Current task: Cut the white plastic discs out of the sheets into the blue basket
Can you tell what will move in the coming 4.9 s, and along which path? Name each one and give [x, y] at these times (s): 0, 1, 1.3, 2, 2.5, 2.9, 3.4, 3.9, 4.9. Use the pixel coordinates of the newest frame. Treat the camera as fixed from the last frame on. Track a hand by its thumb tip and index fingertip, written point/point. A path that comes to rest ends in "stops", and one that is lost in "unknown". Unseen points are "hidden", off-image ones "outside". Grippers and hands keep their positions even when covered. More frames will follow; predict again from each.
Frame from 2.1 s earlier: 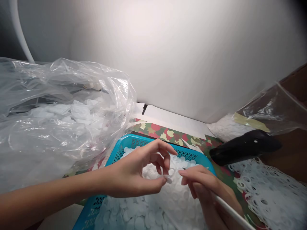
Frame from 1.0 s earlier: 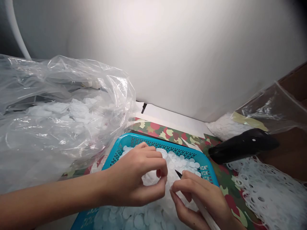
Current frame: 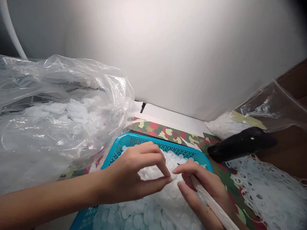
craft knife with long white handle: [211, 203] [221, 193] [213, 201] [213, 209] [210, 208] [210, 208] [204, 205] [204, 206] [214, 203]
translucent plastic sheet of white discs: [173, 199] [175, 195] [175, 199] [175, 204] stops
left hand: [169, 178]/[169, 181] [169, 175]/[168, 171] [165, 176]/[174, 178] [168, 184]/[174, 185] [164, 186]/[174, 185] [155, 182]/[164, 175] [154, 181]/[161, 170] [153, 180]/[160, 172] [150, 180]/[158, 177]
right hand: [180, 182]/[175, 178] [217, 178]/[197, 163] [208, 192]/[200, 188] [191, 201]/[177, 194] [185, 196]/[176, 194] [177, 193]/[172, 195] [172, 190]/[166, 192] [171, 189]/[165, 191] [185, 176]/[182, 180]

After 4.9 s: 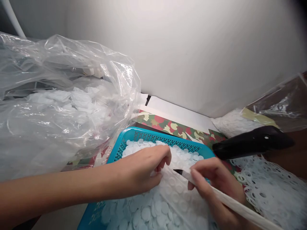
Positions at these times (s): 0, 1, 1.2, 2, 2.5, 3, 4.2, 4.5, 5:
craft knife with long white handle: [225, 200] [211, 189] [212, 188] [212, 189] [216, 188] [227, 185] [241, 194] [245, 200] [224, 184]
translucent plastic sheet of white discs: [181, 198] [178, 192] [179, 192] [178, 191] [176, 185] [182, 192] [180, 188] [177, 187] [175, 188]
left hand: [156, 173]/[164, 170] [170, 177]/[171, 180] [172, 177]/[171, 180] [165, 170]/[169, 169] [161, 142]/[162, 142] [178, 176]/[174, 163] [170, 144]/[165, 145] [164, 145]/[163, 144] [162, 149]/[170, 148]
right hand: [194, 172]/[190, 175] [181, 176]/[195, 183] [180, 178]/[195, 184] [183, 175]/[198, 186] [185, 172]/[199, 181] [193, 168]/[209, 177] [199, 170]/[213, 176] [199, 171]/[197, 175] [193, 169]/[184, 160]

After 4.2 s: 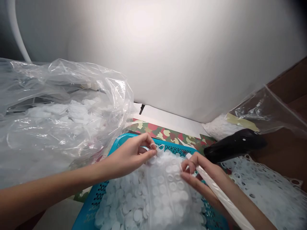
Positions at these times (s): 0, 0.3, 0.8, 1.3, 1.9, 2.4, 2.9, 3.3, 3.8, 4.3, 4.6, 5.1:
craft knife with long white handle: [217, 191] [220, 196] [204, 183] [202, 193] [195, 197] [193, 207] [217, 200] [199, 200] [194, 204] [193, 204] [193, 204] [187, 214]
translucent plastic sheet of white discs: [167, 190] [165, 190] [165, 192] [164, 194] [164, 195] [166, 198] [169, 192] [167, 199] [166, 200] [165, 200] [165, 200] [166, 206]
left hand: [158, 150]/[155, 151] [154, 151]/[154, 150] [153, 156]/[160, 154] [157, 156]/[163, 153] [159, 166]/[169, 161] [163, 174]/[174, 161] [158, 169]/[167, 152] [161, 177]/[173, 154] [162, 181]/[177, 157] [161, 178]/[175, 156] [161, 178]/[177, 158] [162, 183]/[183, 165]
right hand: [184, 172]/[197, 178] [183, 173]/[182, 177] [179, 172]/[171, 164] [188, 181]/[174, 175] [184, 180]/[168, 176] [176, 185]/[164, 172] [200, 180]/[192, 167] [176, 185]/[166, 175] [169, 187]/[163, 181] [169, 187]/[163, 183] [170, 185]/[163, 181] [167, 187]/[159, 183]

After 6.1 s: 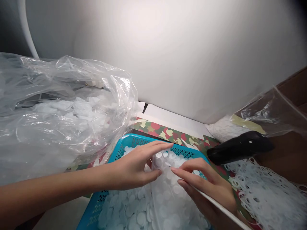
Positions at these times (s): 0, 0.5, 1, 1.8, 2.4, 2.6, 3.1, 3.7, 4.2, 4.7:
craft knife with long white handle: [210, 199] [200, 204] [206, 201] [200, 206] [209, 198] [217, 193] [217, 195] [191, 203] [231, 189] [222, 187]
translucent plastic sheet of white discs: [170, 193] [170, 197] [169, 198] [171, 199] [170, 194] [169, 194] [169, 194] [171, 201] [170, 194] [169, 194]
left hand: [159, 172]/[174, 147] [160, 174]/[175, 148] [162, 174]/[176, 148] [162, 178]/[179, 148] [160, 169]/[173, 141] [162, 169]/[175, 142] [162, 167]/[174, 142] [161, 175]/[181, 150] [153, 174]/[173, 148] [158, 169]/[168, 152]
right hand: [182, 178]/[172, 170] [172, 181]/[166, 175] [172, 181]/[165, 175] [183, 184]/[170, 176] [181, 173]/[169, 167] [182, 175]/[170, 165] [180, 174]/[169, 165] [173, 179]/[162, 168] [213, 176]/[204, 161] [181, 166]/[172, 157]

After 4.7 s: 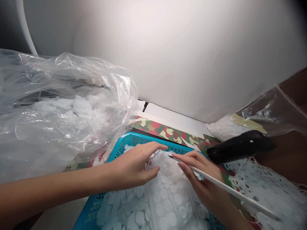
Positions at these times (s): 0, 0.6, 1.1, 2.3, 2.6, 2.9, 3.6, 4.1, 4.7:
craft knife with long white handle: [223, 186] [204, 186] [195, 188] [224, 189] [240, 172] [244, 165] [229, 162] [219, 161] [232, 170]
left hand: [158, 168]/[168, 151] [155, 163]/[163, 147] [154, 162]/[168, 147] [159, 205]/[174, 181] [159, 206]/[174, 181] [157, 205]/[173, 182] [163, 174]/[157, 177] [163, 174]/[152, 183] [169, 194]/[157, 192]
right hand: [182, 165]/[173, 155] [173, 172]/[164, 163] [172, 169]/[160, 162] [184, 162]/[173, 152] [197, 154]/[185, 152] [208, 152]/[194, 151] [195, 153]/[185, 161] [191, 155]/[184, 166] [191, 161]/[182, 160]

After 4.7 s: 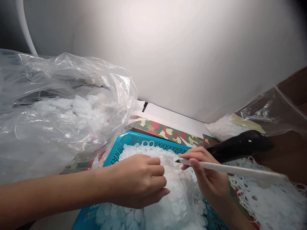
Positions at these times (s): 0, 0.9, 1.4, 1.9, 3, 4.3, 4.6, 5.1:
craft knife with long white handle: [230, 169] [205, 182] [207, 181] [198, 186] [232, 182] [174, 210] [179, 208] [187, 210]
translucent plastic sheet of white discs: [173, 193] [171, 192] [172, 193] [171, 193] [175, 193] [169, 222] [171, 223] [175, 226]
left hand: [167, 193]/[156, 191] [160, 205]/[172, 178] [161, 206]/[172, 178] [159, 205]/[171, 178] [163, 226]/[173, 197] outside/[168, 209] outside/[169, 209] outside/[172, 222]
right hand: [190, 160]/[180, 159] [177, 172]/[165, 161] [176, 170]/[166, 160] [173, 169]/[160, 164] [192, 171]/[184, 167] [155, 188]/[147, 185] [160, 190]/[148, 183] [161, 198]/[151, 194]

